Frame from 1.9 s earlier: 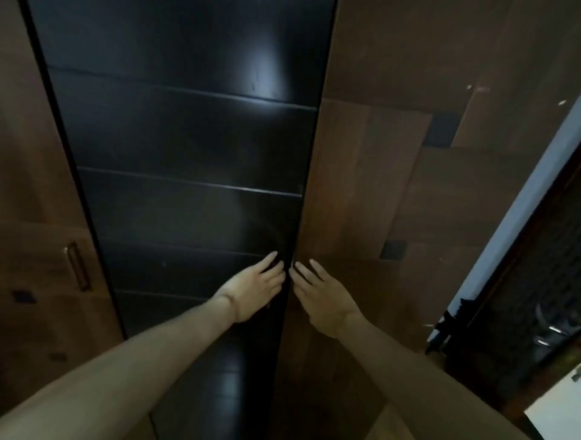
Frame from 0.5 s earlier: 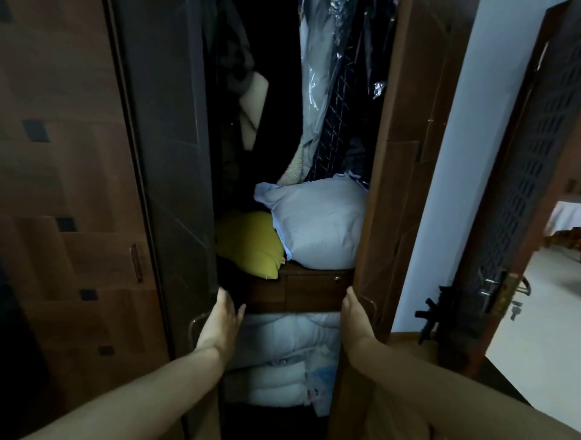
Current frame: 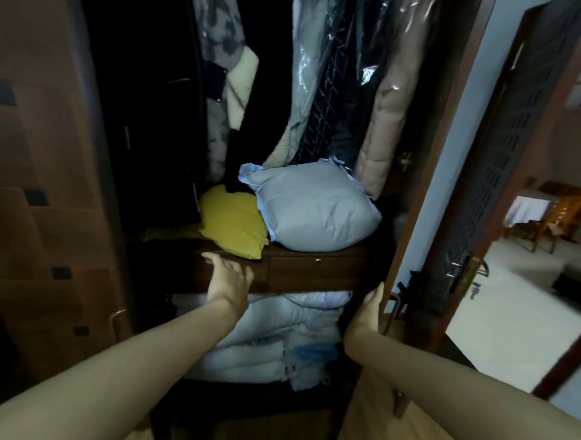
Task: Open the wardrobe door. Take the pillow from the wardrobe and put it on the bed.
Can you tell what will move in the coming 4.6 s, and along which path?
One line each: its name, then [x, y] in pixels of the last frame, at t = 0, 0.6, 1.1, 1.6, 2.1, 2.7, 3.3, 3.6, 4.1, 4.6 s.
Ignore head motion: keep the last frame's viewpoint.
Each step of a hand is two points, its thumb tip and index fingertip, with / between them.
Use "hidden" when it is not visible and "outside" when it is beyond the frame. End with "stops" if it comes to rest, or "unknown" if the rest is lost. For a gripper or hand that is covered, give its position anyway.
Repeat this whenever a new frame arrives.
brown wooden wardrobe door: [413, 197] [445, 233] stops
woven beige pillow with blue trim: [315, 207] [315, 207] [315, 207] [315, 209] [322, 218] [340, 243] [332, 262] [326, 264] [329, 266] [331, 262]

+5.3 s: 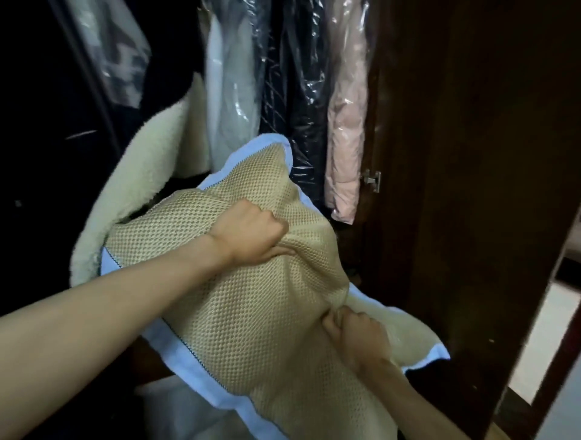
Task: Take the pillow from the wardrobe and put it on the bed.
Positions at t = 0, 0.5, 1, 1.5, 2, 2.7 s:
woven beige pillow with blue trim: [268, 304] [123, 309] hidden hidden hidden hidden
left hand: [297, 252]/[266, 233] [144, 257]/[44, 250] unknown
right hand: [324, 314]/[336, 330] [227, 283]/[246, 283] unknown

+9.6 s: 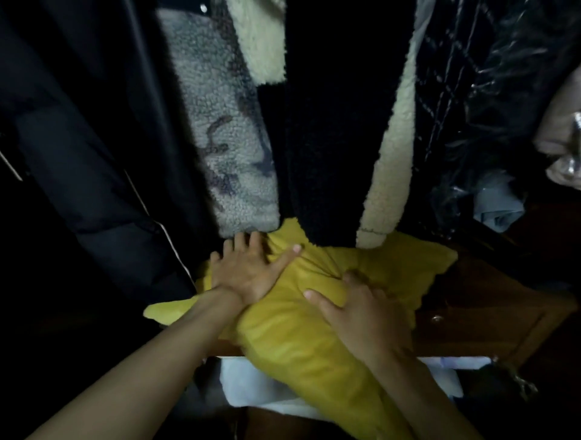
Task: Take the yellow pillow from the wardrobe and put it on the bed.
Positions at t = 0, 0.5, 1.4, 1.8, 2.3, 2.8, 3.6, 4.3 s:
yellow pillow: [304, 304] [278, 402] hidden hidden hidden hidden hidden hidden
left hand: [297, 249]/[261, 238] [273, 324]/[238, 317] unknown
right hand: [306, 294]/[335, 280] outside/[302, 390] unknown

